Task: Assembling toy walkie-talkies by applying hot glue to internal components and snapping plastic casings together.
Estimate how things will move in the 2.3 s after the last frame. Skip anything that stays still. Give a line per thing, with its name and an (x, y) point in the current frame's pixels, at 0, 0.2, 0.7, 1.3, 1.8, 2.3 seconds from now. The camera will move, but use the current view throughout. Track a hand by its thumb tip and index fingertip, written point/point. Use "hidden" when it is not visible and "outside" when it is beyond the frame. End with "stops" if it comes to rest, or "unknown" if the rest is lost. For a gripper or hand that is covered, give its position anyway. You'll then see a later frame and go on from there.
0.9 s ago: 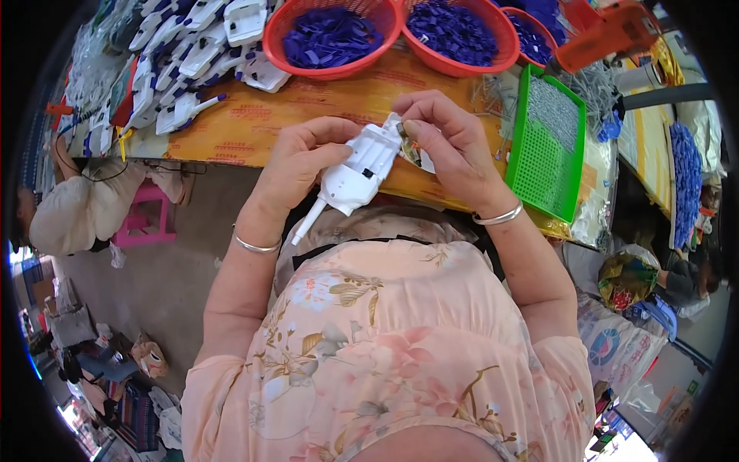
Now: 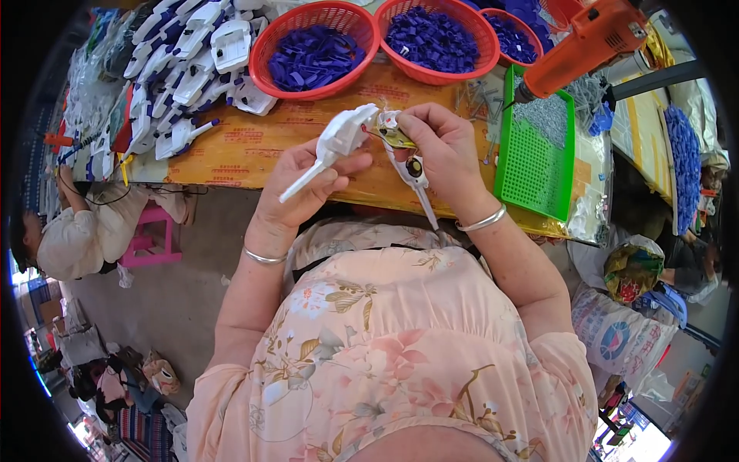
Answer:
white plastic walkie-talkie back casing: (341, 139) (346, 135) (362, 184) (370, 179) (373, 182) (372, 185)
left hand: (330, 169)/(350, 131) (328, 146)/(349, 138) (353, 154)/(371, 147) (366, 178)/(384, 148) (365, 165)/(385, 142) (365, 165)/(386, 152)
right hand: (403, 118)/(395, 124) (394, 131)/(391, 135) (396, 145)/(400, 144) (407, 148)/(411, 143) (402, 154)/(407, 148) (400, 159)/(407, 154)

